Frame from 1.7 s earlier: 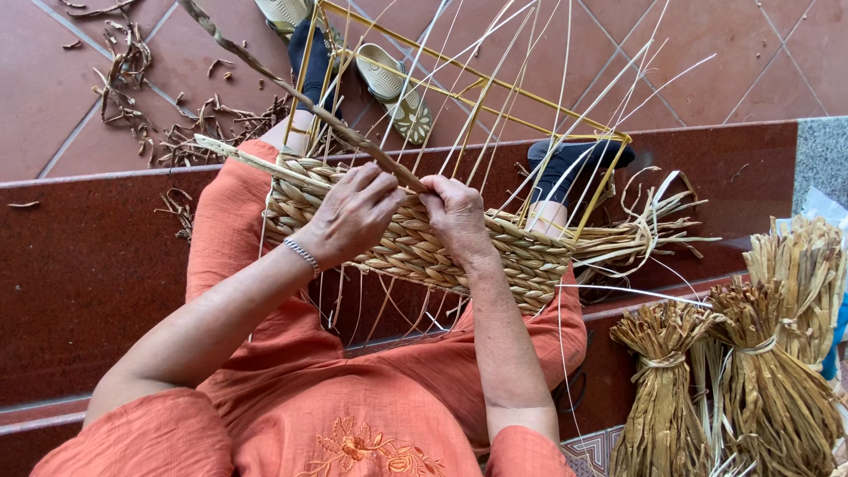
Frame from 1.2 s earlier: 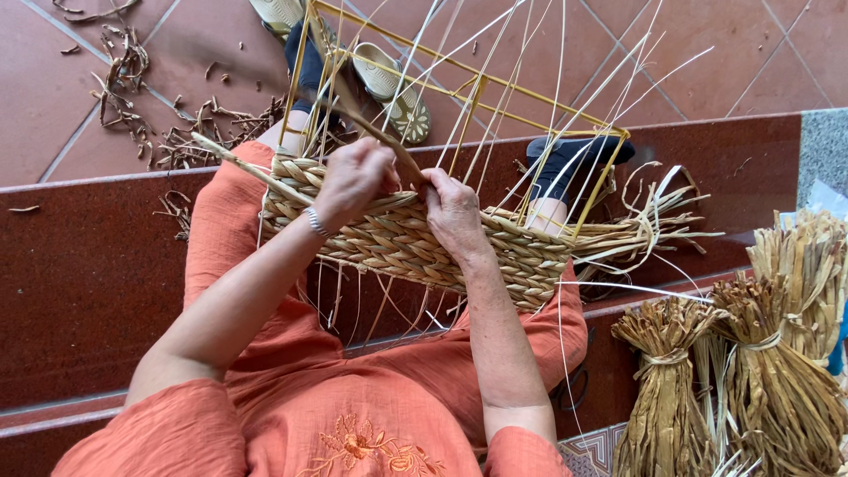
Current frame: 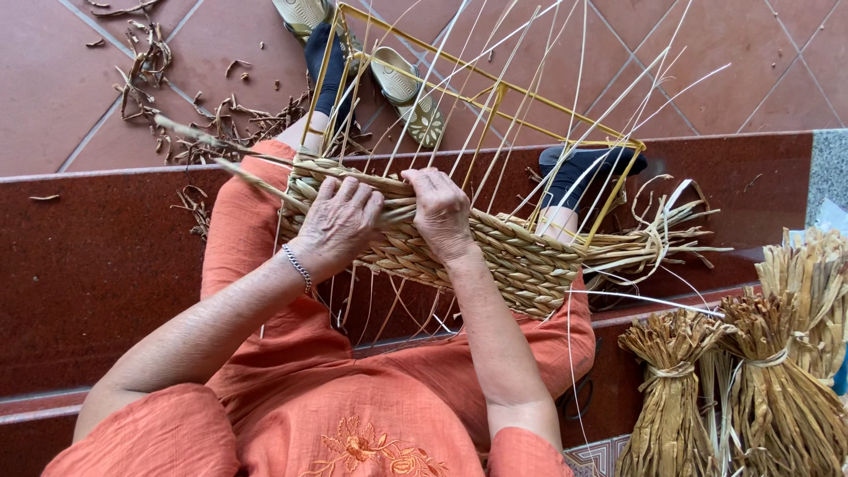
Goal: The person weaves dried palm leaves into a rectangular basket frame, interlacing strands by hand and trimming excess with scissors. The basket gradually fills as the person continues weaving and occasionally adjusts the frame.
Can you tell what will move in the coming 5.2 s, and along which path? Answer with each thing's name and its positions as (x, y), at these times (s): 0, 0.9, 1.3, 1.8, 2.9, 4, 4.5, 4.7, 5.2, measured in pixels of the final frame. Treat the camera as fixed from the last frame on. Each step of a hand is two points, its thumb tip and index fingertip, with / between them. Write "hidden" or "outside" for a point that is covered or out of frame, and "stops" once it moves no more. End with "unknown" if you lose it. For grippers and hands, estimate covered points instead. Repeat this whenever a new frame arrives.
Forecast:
left hand: (374, 221)/(370, 196) (422, 156)/(412, 160) (402, 208)/(401, 185) (354, 216)/(359, 187) (394, 151)/(385, 156) (330, 182)/(317, 181) (315, 215)/(308, 205) (309, 160)/(312, 158) (393, 152)/(386, 142)
right hand: (417, 175)/(405, 162) (427, 184)/(421, 178) (409, 182)/(405, 178) (405, 168)/(415, 149) (411, 176)/(404, 167) (390, 164)/(393, 172) (376, 161)/(369, 154) (379, 189)/(372, 170) (393, 170)/(387, 164)

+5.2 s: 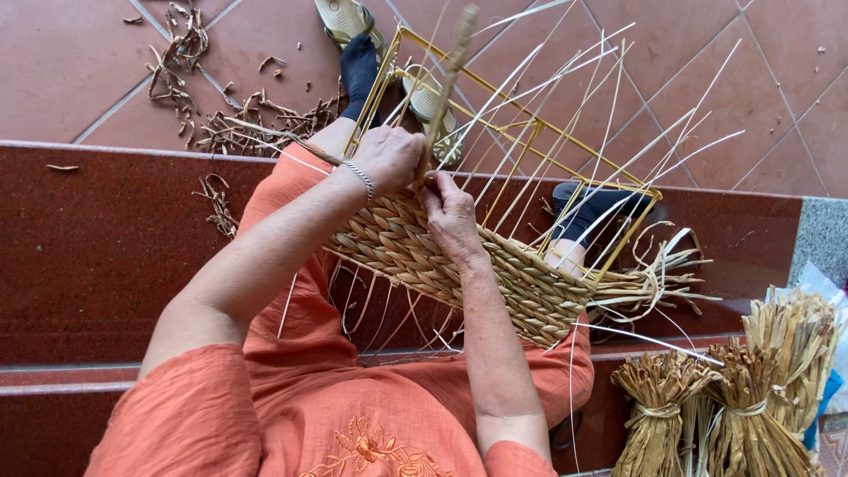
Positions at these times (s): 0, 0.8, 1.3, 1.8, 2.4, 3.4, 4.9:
partly woven basket on yellow wire frame: (474, 225) (478, 222) (468, 218) (473, 221) (471, 221) (466, 211) (437, 199)
left hand: (422, 168)/(416, 159) (359, 172)/(353, 156) (346, 171)/(327, 160) (348, 173)/(334, 163) (354, 188)/(379, 144) (337, 172)/(372, 144) (314, 160)/(340, 117)
right hand: (422, 187)/(416, 180) (391, 184)/(388, 185) (400, 170)/(418, 149) (396, 207)/(401, 176) (390, 203)/(393, 166) (482, 227)/(483, 214) (735, 327)/(732, 331)

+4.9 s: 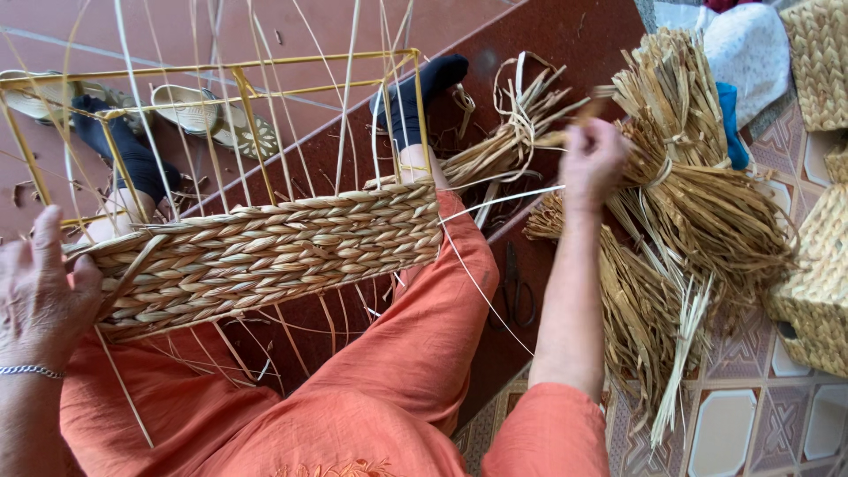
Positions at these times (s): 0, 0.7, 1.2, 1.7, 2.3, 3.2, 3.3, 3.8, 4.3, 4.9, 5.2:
partly woven basket on yellow wire frame: (245, 205) (233, 220) (264, 209) (266, 208) (271, 207) (280, 204) (276, 204) (264, 207) (265, 206) (237, 213) (243, 213)
long dried leaf strand: (592, 109) (56, 272) outside outside outside outside outside outside outside outside outside
right hand: (577, 121)/(577, 126) (188, 279)/(181, 258) (176, 217)/(165, 198) (193, 229)/(187, 224) (173, 208)/(164, 183) (169, 216)/(160, 213) (169, 212)/(161, 207) (154, 225)/(150, 223) (138, 217)/(143, 206) (138, 259)/(111, 239) (135, 239)/(133, 233)

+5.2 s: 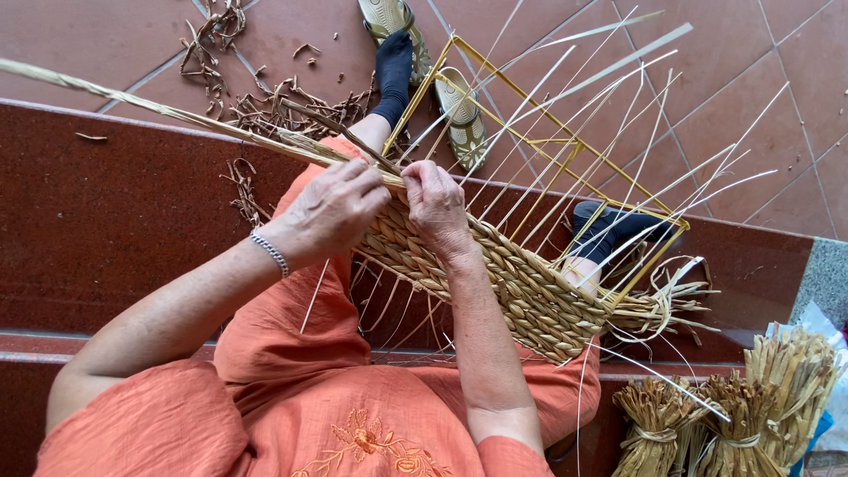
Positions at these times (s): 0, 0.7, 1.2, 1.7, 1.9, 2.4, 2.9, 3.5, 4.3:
long dried leaf strand: (199, 121) (423, 70) (301, 69) (248, 97) (248, 91) (259, 82) (220, 150) (226, 217) (226, 225)
left hand: (375, 197)/(378, 192) (413, 148)/(411, 146) (393, 162)/(390, 143) (369, 151)/(357, 145) (370, 197)/(354, 168) (371, 133)/(374, 123) (378, 156)/(374, 155) (396, 143)/(397, 136) (377, 156)/(374, 131)
right hand: (403, 179)/(408, 175) (422, 170)/(417, 168) (402, 166)/(398, 159) (403, 153)/(413, 150) (403, 152)/(418, 149) (393, 160)/(388, 147) (399, 146)/(416, 131) (363, 153)/(385, 153) (491, 210)/(489, 205)

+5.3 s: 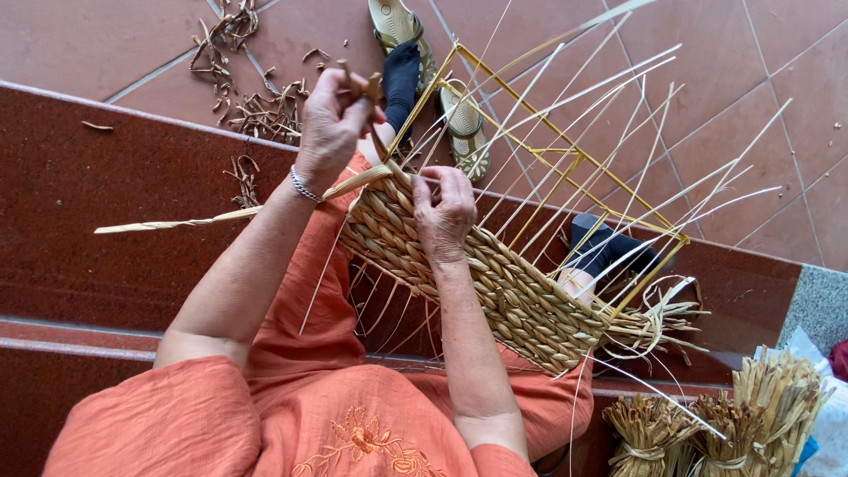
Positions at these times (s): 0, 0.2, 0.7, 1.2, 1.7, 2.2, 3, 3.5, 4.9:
long dried leaf strand: (245, 212) (245, 212) (216, 104) (281, 98) (416, 136) (403, 148) (418, 220) (429, 260) (431, 261)
left hand: (370, 92)/(369, 86) (411, 135)/(413, 110) (371, 151)/(364, 154) (392, 145)/(388, 140) (409, 151)/(403, 132) (398, 135)/(401, 131) (398, 158)/(400, 149) (402, 151)/(403, 140) (412, 155)/(411, 146)
right hand: (410, 165)/(420, 167) (394, 148)/(402, 147) (393, 136)/(399, 137) (408, 145)/(402, 132) (419, 159)/(412, 157) (418, 136)/(416, 139) (425, 236)/(429, 234) (408, 160)/(419, 146) (425, 188)/(438, 193)

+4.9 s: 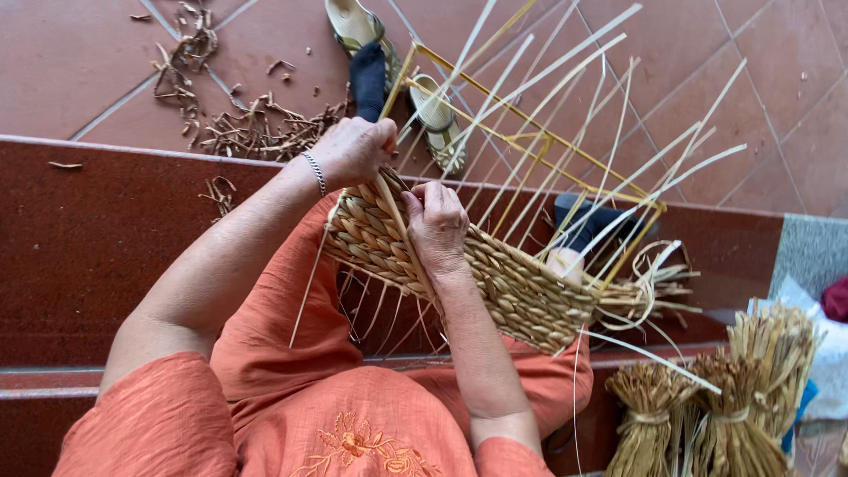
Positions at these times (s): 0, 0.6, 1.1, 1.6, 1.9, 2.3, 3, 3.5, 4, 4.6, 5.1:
partly woven basket on yellow wire frame: (484, 232) (439, 220) (423, 215) (409, 210) (415, 212) (432, 215) (489, 233) stops
small loosely tied bundle of dried leaves: (633, 297) (633, 297) (624, 298) (649, 305) stops
long dried leaf strand: (417, 258) (377, 259) (357, 256) (337, 253) (342, 257) (369, 265) (419, 255) (411, 270) (413, 255) (530, 150) (531, 199)
thin pale leaf strand: hidden hidden hidden hidden hidden (660, 265) (281, 300) (285, 319) (502, 46) (562, 54) (519, 43)
left hand: (387, 155)/(385, 147) (361, 142)/(356, 135) unknown
right hand: (404, 187)/(417, 191) (612, 286)/(614, 277) (590, 288)/(589, 264) (622, 290)/(623, 277) (616, 264)/(630, 253) (657, 261)/(658, 258) (408, 168)/(422, 175) (380, 168)/(395, 175) (392, 225)/(413, 209) (438, 149)/(437, 144) (452, 178)/(456, 182)

